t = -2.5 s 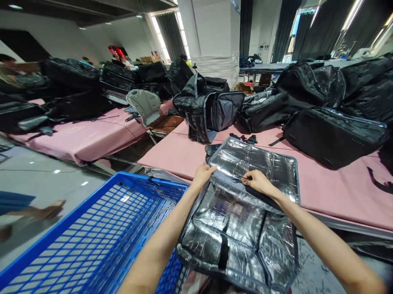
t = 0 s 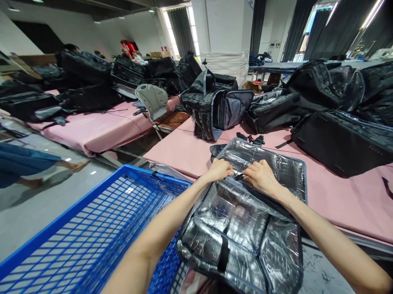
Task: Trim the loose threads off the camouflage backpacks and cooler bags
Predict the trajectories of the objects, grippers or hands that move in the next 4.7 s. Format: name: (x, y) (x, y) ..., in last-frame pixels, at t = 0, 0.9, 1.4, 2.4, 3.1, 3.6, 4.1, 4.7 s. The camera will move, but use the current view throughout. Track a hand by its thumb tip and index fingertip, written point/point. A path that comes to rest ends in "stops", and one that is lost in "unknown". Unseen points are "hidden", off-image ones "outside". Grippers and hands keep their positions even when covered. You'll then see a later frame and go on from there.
black thread snips: (239, 176) (262, 188) (261, 191) (262, 191) (262, 190) (261, 193) (260, 187) (264, 191)
left hand: (231, 173)/(230, 177) (246, 185)/(248, 187) stops
right hand: (243, 175)/(244, 175) (269, 189)/(267, 188) (267, 190)/(265, 188) (269, 190)/(265, 188) (266, 190)/(265, 189) (268, 193)/(263, 193) (264, 188)/(263, 188) (271, 190)/(271, 190)

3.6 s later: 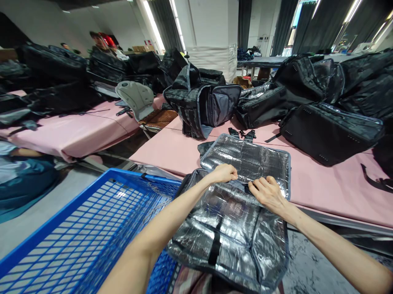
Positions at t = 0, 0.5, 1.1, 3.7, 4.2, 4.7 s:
camouflage cooler backpack with foil lining: (232, 211) (233, 211) (232, 211) (246, 177) (242, 177) (260, 196)
black thread snips: (248, 186) (247, 180) (251, 184) hidden (280, 197) (326, 188)
left hand: (234, 177)/(235, 180) (234, 177)/(235, 180) (234, 177)/(235, 181) (233, 124)/(229, 136) (230, 140)/(232, 136) (250, 163)/(246, 166)
right hand: (254, 186)/(249, 186) (251, 181)/(250, 181) (257, 182)/(257, 183) unknown

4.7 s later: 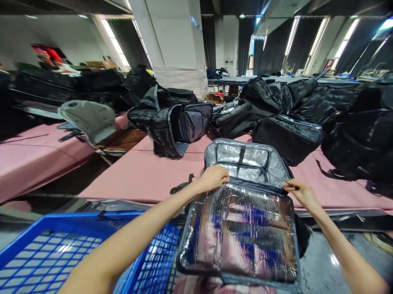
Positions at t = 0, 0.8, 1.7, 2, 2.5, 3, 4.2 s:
black thread snips: (292, 187) (250, 184) (247, 184) (244, 184) (253, 185) (250, 183) (295, 227)
left hand: (227, 177)/(224, 181) (235, 181)/(232, 189) (235, 181)/(233, 187) (235, 181)/(233, 188) (240, 187)/(236, 187) (241, 187)/(240, 189) (187, 237)/(183, 231)
right hand: (284, 186)/(284, 188) (254, 183)/(252, 182) (250, 185)/(249, 183) (247, 184)/(247, 182) (258, 185)/(256, 183) (255, 185)/(253, 182) (289, 219)/(291, 212)

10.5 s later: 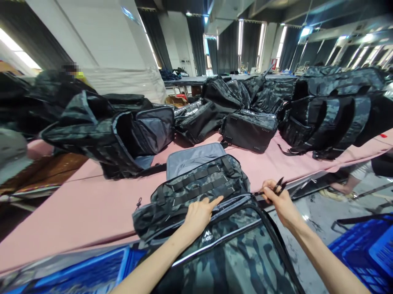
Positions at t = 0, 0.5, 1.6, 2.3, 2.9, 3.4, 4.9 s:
camouflage cooler backpack with foil lining: (209, 229) (209, 232) (202, 230) (179, 227) (179, 223) (186, 223) (185, 229)
black thread snips: (279, 187) (251, 197) (245, 215) (247, 210) (260, 196) (248, 185) (240, 189)
left hand: (208, 210)/(222, 196) (239, 204)/(239, 195) (138, 236)/(135, 236) (103, 255)/(96, 258) (225, 185)/(219, 193) (226, 172)/(218, 183) (224, 176)/(220, 188)
right hand: (256, 189)/(256, 191) (238, 194)/(236, 195) (243, 202)/(235, 201) (242, 201)/(237, 203) (251, 196)/(249, 190) (248, 187)/(248, 186) (238, 190)/(238, 189)

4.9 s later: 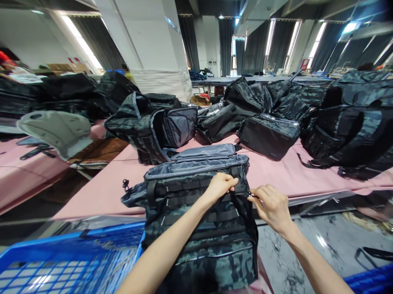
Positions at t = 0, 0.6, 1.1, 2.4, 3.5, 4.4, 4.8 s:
camouflage cooler backpack with foil lining: (200, 219) (197, 222) (197, 224) (199, 220) (198, 212) (200, 211) (199, 207)
black thread snips: (252, 194) (254, 198) (248, 196) (250, 195) (278, 186) (282, 180) (266, 183)
left hand: (238, 179)/(233, 190) (238, 182)/(236, 193) (239, 182)/(237, 193) (238, 181)/(236, 192) (247, 180)/(247, 186) (251, 182)/(253, 183) (250, 171)/(245, 179)
right hand: (251, 195)/(250, 195) (250, 200)/(253, 202) (251, 197)/(252, 196) (248, 188)/(248, 194) (267, 178)/(265, 181) (264, 180)/(265, 185) (263, 182)/(266, 176)

